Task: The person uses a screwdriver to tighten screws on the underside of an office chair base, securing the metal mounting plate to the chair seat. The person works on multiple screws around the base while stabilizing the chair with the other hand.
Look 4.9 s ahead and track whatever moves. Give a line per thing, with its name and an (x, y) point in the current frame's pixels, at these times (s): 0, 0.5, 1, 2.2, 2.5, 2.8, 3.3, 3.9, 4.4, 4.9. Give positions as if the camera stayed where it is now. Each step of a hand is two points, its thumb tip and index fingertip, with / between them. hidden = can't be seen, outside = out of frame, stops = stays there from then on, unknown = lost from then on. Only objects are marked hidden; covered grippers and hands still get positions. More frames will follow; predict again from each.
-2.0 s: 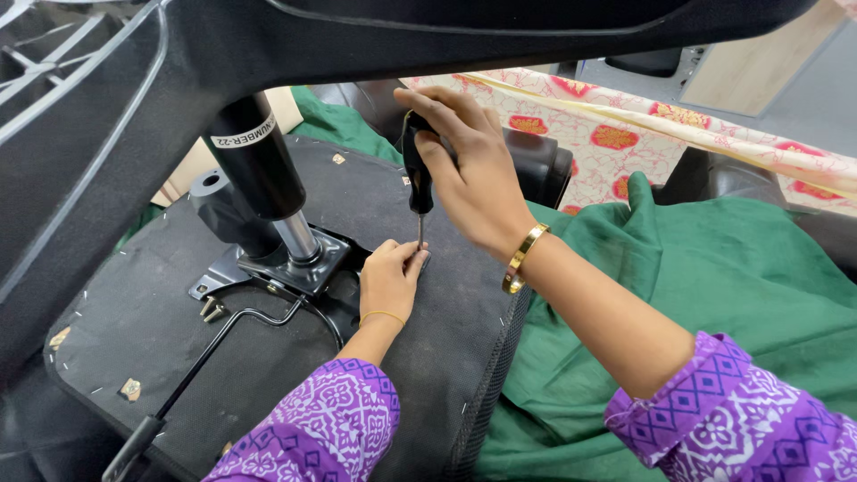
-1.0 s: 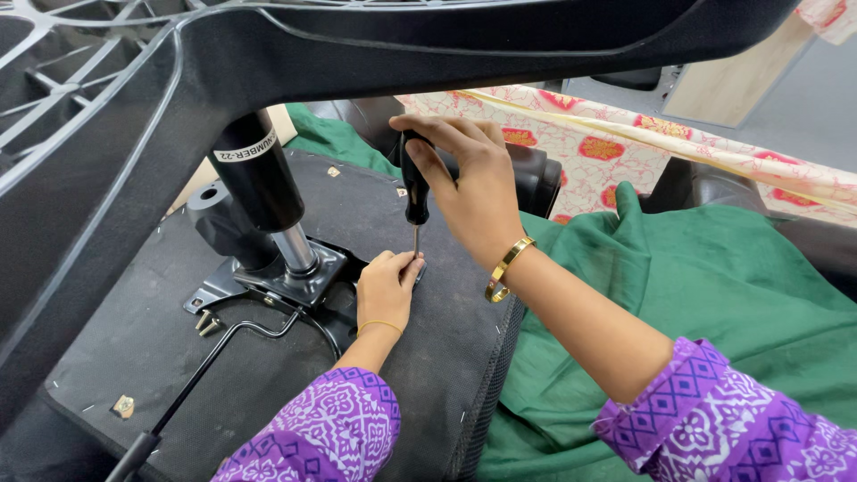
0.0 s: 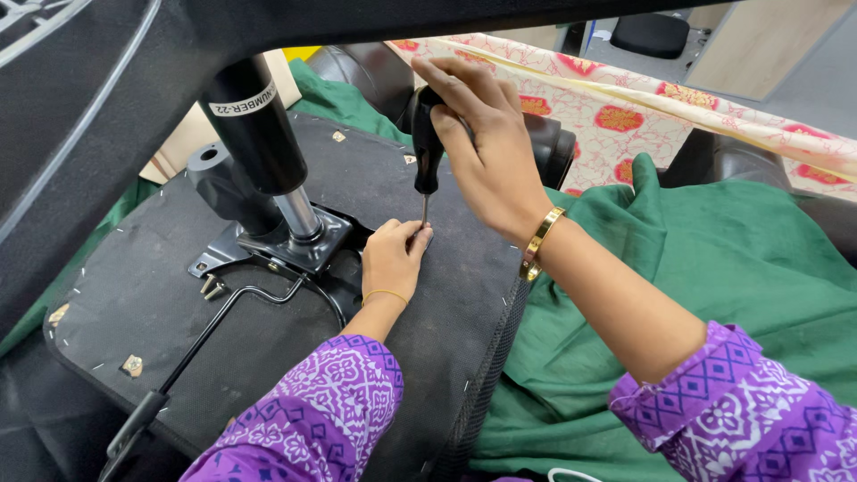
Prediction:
right hand: (439, 115)/(419, 65) (420, 105)/(408, 78) (407, 113)/(413, 91) (410, 121)/(411, 88) (426, 113)/(404, 66) (412, 125)/(433, 97) (415, 125)/(389, 84) (412, 121)/(397, 106) (425, 128)/(410, 86) (426, 112)/(415, 78)

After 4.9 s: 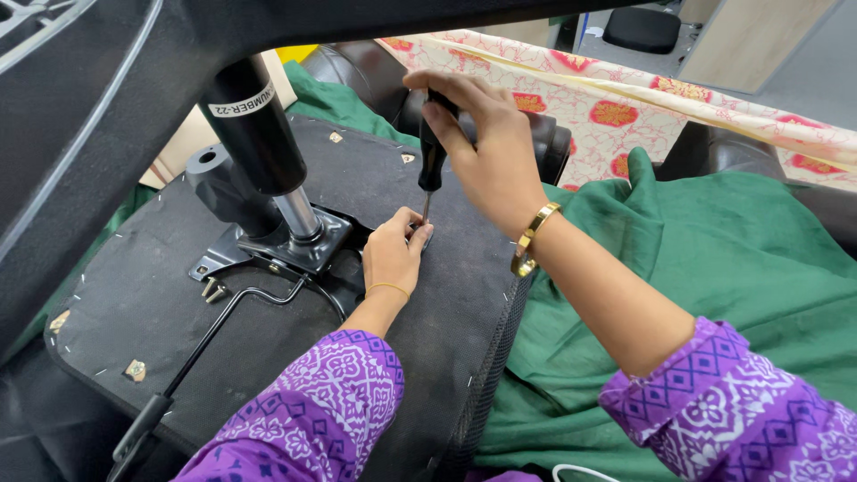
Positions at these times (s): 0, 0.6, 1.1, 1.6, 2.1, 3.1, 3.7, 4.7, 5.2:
right hand: (423, 107)/(411, 73) (417, 108)/(413, 101) (422, 112)/(438, 82) (418, 121)/(415, 84) (426, 118)/(409, 90) (420, 96)/(409, 73) (414, 112)/(400, 67) (422, 115)/(416, 79) (426, 126)/(396, 82)

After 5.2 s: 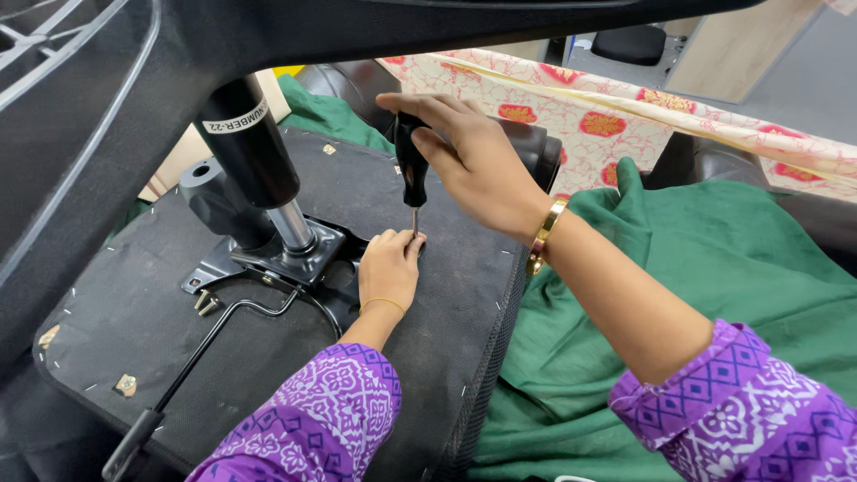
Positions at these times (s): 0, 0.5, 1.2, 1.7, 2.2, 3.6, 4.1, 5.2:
right hand: (418, 142)/(389, 100) (400, 130)/(408, 96) (399, 144)/(434, 105) (405, 150)/(432, 112) (435, 154)/(415, 120) (398, 145)/(397, 108) (405, 147)/(406, 108) (400, 135)/(391, 102)

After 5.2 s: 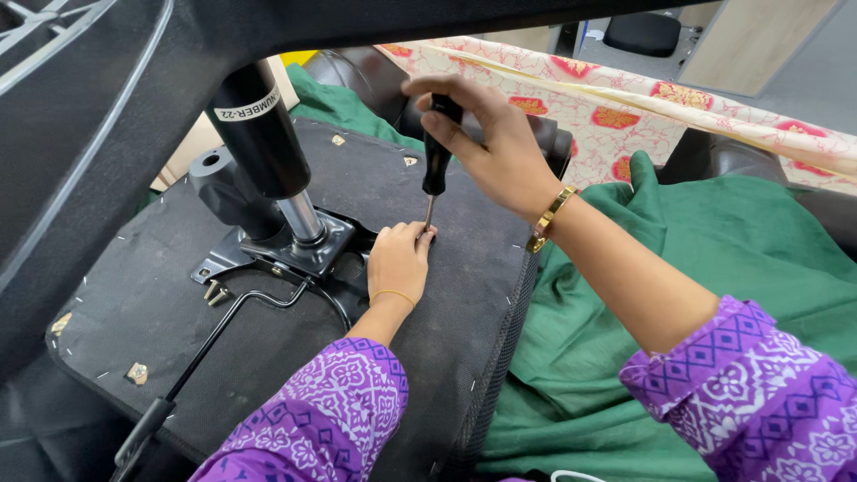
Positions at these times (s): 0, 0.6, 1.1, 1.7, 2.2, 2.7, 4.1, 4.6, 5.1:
right hand: (418, 122)/(409, 88) (416, 122)/(403, 89) (417, 111)/(436, 86) (428, 121)/(410, 90) (426, 134)/(398, 83) (420, 130)/(421, 104) (414, 130)/(440, 92) (408, 143)/(427, 117) (413, 127)/(405, 83)

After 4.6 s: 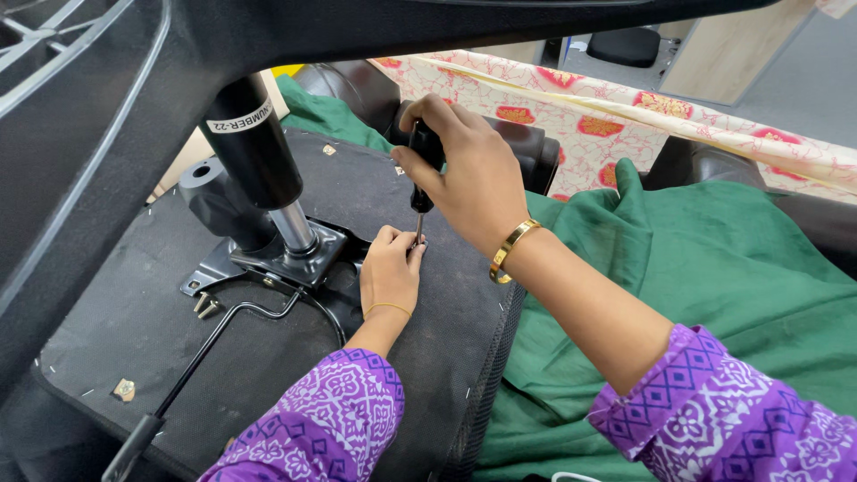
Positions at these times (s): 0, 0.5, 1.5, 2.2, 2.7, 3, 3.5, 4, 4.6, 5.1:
black-handled screwdriver: (424, 182) (422, 176) (416, 176) (425, 176) (423, 174) (425, 172) (432, 179) (424, 163) (429, 170) (420, 161)
left hand: (422, 245)/(418, 242) (422, 245)/(418, 242) (421, 245)/(418, 243) (421, 246)/(419, 243) (421, 246)/(419, 242) (421, 245)/(418, 242) (426, 253)/(421, 233) (452, 142)/(444, 131) (459, 168)/(427, 136) (449, 149)/(450, 163)
right hand: (400, 157)/(418, 131) (405, 142)/(397, 99) (405, 139)/(388, 103) (407, 142)/(405, 119) (403, 135)/(404, 111) (422, 129)/(405, 94) (409, 129)/(422, 114) (411, 129)/(401, 105) (407, 141)/(417, 113) (396, 143)/(419, 115)

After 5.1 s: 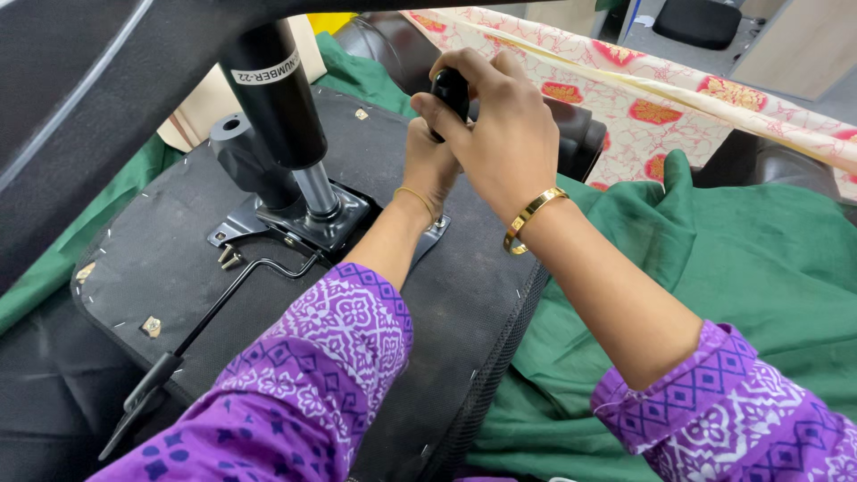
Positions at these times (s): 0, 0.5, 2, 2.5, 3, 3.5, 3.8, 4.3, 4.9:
black-handled screwdriver: (445, 129) (446, 133) (465, 128) (445, 125) (442, 132) (427, 136) (430, 142) (433, 133) (513, 230)
left hand: (478, 118)/(478, 133) (485, 128)/(465, 111) (496, 120)/(492, 133) (481, 132)/(470, 145) (478, 121)/(473, 141) (454, 133)/(451, 143) (463, 141)/(454, 147) (438, 123)/(450, 142) (357, 344)/(337, 315)
right hand: (420, 106)/(447, 77) (436, 96)/(438, 71) (437, 109)/(447, 67) (443, 101)/(432, 54) (414, 104)/(435, 78) (413, 113)/(406, 68) (404, 113)/(426, 72) (396, 108)/(434, 76) (506, 224)/(517, 214)

